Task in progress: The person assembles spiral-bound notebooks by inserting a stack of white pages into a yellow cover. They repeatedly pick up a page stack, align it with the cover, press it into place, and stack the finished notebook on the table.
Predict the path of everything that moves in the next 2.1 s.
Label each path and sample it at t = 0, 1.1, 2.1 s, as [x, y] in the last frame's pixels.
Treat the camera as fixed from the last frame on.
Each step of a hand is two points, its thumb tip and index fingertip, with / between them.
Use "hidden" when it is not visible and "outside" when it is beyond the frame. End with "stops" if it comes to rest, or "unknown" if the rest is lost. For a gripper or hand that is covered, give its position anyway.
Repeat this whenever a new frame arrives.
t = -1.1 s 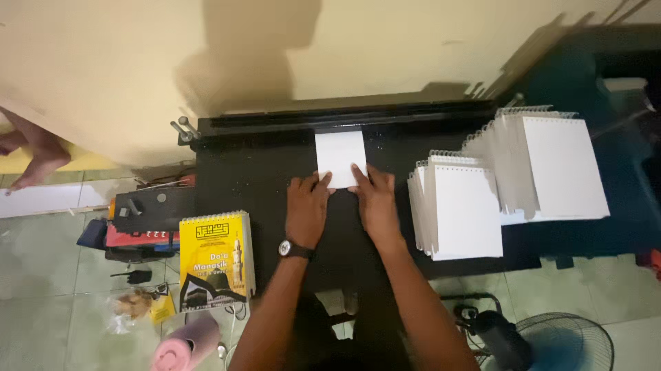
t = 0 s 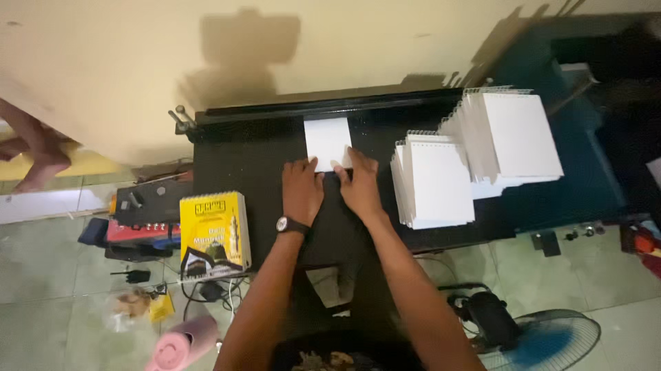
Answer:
white spiral-bound notebook: [328, 143] [348, 273] [354, 291]
left hand: [323, 174]/[317, 161] [337, 265]/[341, 261] [338, 296]/[349, 278]
right hand: [336, 171]/[348, 152] [359, 257]/[348, 230] [360, 286]/[373, 274]

